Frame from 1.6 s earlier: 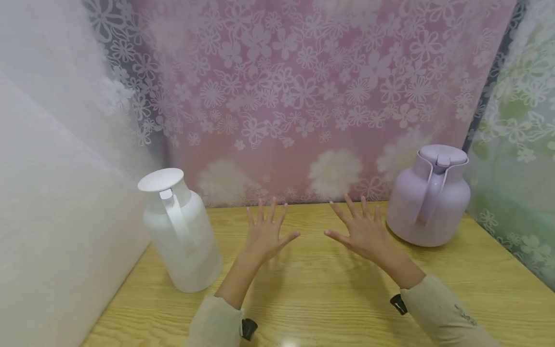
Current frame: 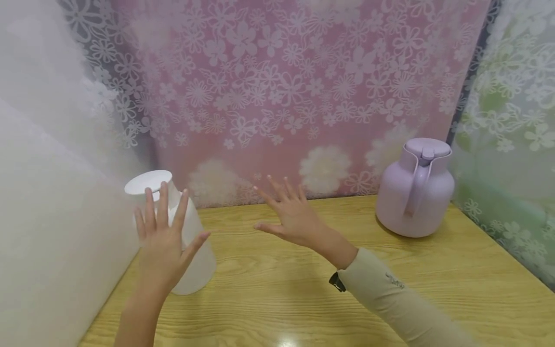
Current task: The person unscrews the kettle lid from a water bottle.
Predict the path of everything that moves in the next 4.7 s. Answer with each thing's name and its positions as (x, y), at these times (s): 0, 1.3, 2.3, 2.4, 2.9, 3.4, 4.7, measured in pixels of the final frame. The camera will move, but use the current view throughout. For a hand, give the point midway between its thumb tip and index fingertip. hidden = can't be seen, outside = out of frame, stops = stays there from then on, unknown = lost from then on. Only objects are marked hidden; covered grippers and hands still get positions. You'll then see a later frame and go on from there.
white thermos kettle: (193, 246) (171, 241) (169, 241) (171, 241) (181, 236) (194, 231) (239, 231)
white round kettle lid: (148, 181) (149, 182) (148, 182) (150, 181) (164, 173) (179, 167) (227, 166)
left hand: (204, 211) (161, 241) (161, 240) (162, 239) (171, 236) (185, 230) (228, 228)
right hand: (261, 205) (198, 236) (198, 237) (200, 237) (211, 232) (225, 229) (266, 234)

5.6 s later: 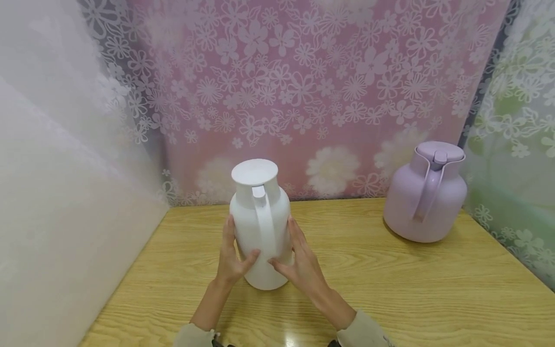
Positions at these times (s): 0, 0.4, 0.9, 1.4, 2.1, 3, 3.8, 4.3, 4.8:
white round kettle lid: (254, 172) (255, 174) (256, 175) (256, 174) (257, 175) (257, 175) (262, 178) stops
left hand: (250, 231) (251, 234) (252, 234) (253, 234) (245, 228) (247, 191) (293, 183) stops
right hand: (286, 240) (287, 242) (288, 242) (289, 241) (298, 226) (266, 233) stops

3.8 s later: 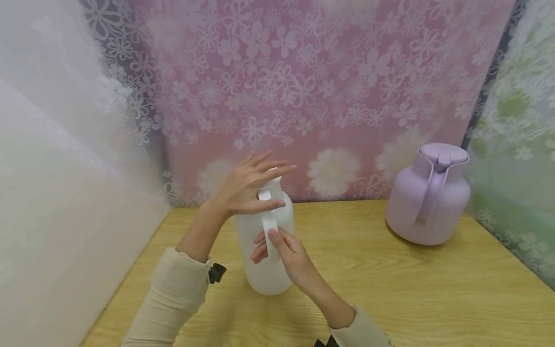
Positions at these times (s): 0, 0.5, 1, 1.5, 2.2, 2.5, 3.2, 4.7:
left hand: (296, 185) (290, 188) (293, 186) (298, 170) (290, 181) (288, 180) (285, 170) (290, 172)

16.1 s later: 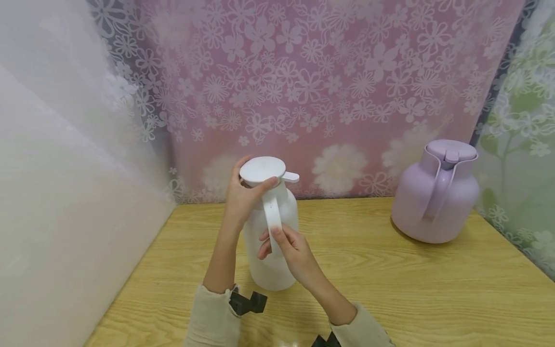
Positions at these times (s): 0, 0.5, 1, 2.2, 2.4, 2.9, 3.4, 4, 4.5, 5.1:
white round kettle lid: (262, 170) (256, 160) (238, 158) (209, 188) (207, 193) (205, 212) (205, 224) (206, 232) (208, 236) (207, 239)
left hand: (269, 166) (262, 157) (245, 156) (216, 186) (213, 193) (212, 210) (212, 223) (212, 233) stops

